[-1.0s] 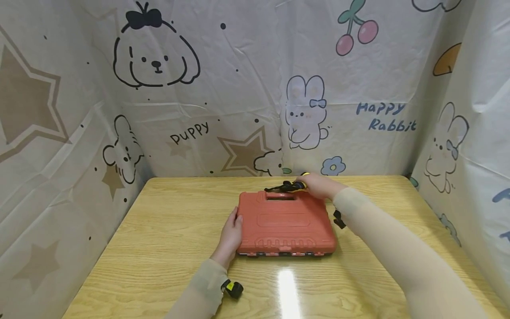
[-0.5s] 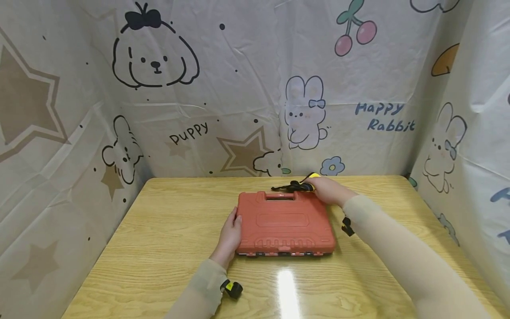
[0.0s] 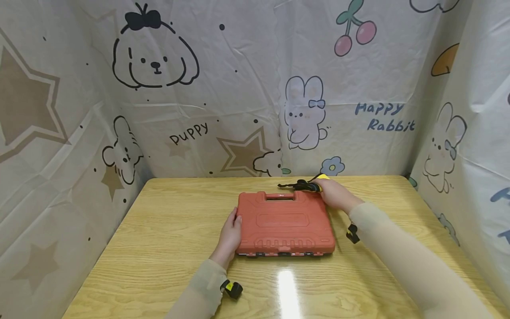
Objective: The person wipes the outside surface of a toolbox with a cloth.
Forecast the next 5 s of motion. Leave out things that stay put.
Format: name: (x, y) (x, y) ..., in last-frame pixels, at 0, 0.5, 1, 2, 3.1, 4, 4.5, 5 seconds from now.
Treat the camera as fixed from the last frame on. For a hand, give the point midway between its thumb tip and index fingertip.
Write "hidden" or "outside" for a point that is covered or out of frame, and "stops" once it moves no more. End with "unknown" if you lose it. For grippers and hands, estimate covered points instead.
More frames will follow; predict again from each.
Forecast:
yellow cloth with black trim: (319, 183) (329, 186) (340, 195) (350, 216) (356, 239) (358, 268) (352, 281) (339, 289)
right hand: (307, 186) (315, 189) (318, 195) (326, 220) (332, 244) (331, 257) (323, 257) (312, 261)

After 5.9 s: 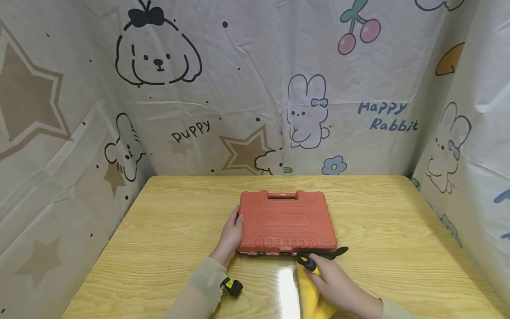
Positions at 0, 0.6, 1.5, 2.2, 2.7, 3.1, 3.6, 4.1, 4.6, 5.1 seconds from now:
yellow cloth with black trim: (315, 292) (292, 291) (269, 291) (260, 292) (257, 291) (262, 291) (275, 284) (278, 258) (282, 245) (285, 243)
left hand: (235, 207) (235, 208) (236, 207) (236, 208) (236, 207) (236, 207) (236, 207) (235, 206) (248, 202) (264, 215)
right hand: (294, 263) (271, 266) (249, 265) (241, 265) (240, 265) (243, 267) (256, 250) (271, 227) (284, 215) (286, 212)

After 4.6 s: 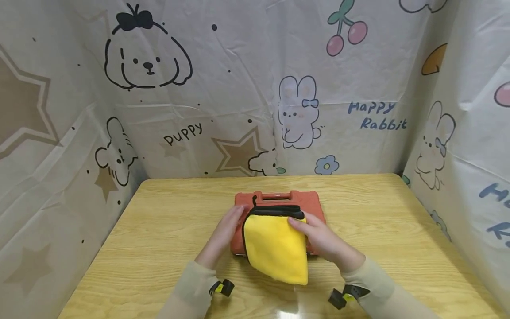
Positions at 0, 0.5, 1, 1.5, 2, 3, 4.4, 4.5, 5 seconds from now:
yellow cloth with black trim: (276, 245) (279, 243) (278, 240) (276, 240) (252, 231) (232, 222) (217, 207) (220, 208) (228, 209)
left hand: (241, 203) (257, 216) (259, 214) (257, 210) (237, 204) (215, 196) (214, 179) (218, 180) (229, 185)
right hand: (277, 215) (279, 212) (282, 210) (284, 210) (305, 194) (311, 197) unknown

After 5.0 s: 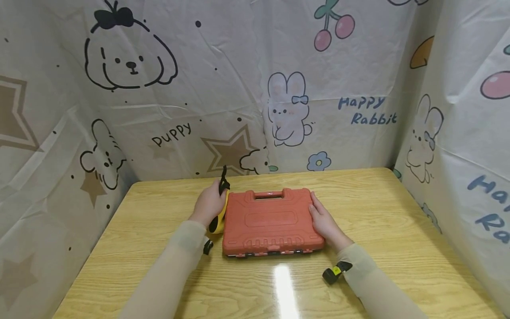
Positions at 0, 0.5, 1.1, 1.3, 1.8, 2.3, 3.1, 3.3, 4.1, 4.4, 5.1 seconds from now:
yellow cloth with black trim: (220, 210) (219, 214) (218, 222) (217, 226) (216, 237) (213, 247) (209, 260) (208, 262) (204, 272) (202, 275) (198, 267)
left hand: (220, 185) (217, 186) (217, 193) (217, 197) (216, 207) (215, 214) (213, 224) (213, 224) (216, 234) (215, 236) (208, 228)

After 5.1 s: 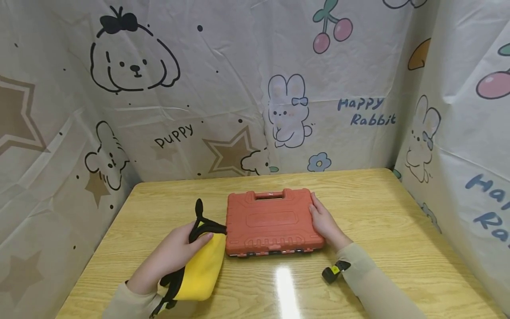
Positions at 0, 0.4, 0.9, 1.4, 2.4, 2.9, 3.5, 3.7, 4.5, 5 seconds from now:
yellow cloth with black trim: (200, 265) (218, 247) (244, 236) (260, 234) (267, 241) (268, 244) (277, 238) (282, 229) (319, 193) (331, 185)
left hand: (210, 227) (214, 218) (230, 208) (245, 202) (247, 210) (248, 210) (246, 200) (243, 199) (256, 194) (260, 190)
right hand: (305, 196) (305, 196) (288, 197) (275, 211) (270, 218) (270, 218) (278, 209) (284, 201) (326, 177) (340, 174)

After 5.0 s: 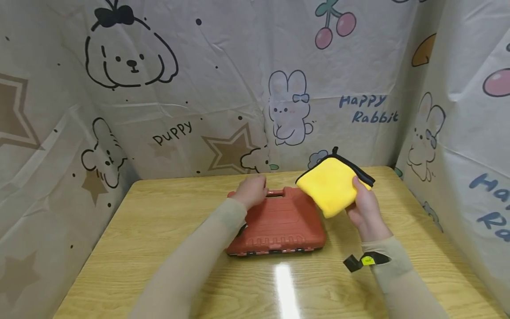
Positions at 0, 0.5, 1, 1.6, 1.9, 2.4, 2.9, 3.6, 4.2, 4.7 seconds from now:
red plastic toolbox: (274, 222) (274, 222) (274, 222) (274, 221) (274, 221) (274, 221) (274, 210) (278, 192) stops
yellow cloth with black trim: (332, 184) (342, 183) (346, 183) (346, 186) (345, 186) (346, 185) (347, 186) (350, 186) stops
left hand: (260, 189) (264, 193) (264, 194) (265, 194) (264, 194) (263, 194) (265, 178) (270, 163) (272, 163) (279, 166)
right hand: (342, 173) (354, 174) (357, 175) (357, 177) (358, 177) (357, 177) (358, 177) (361, 177) stops

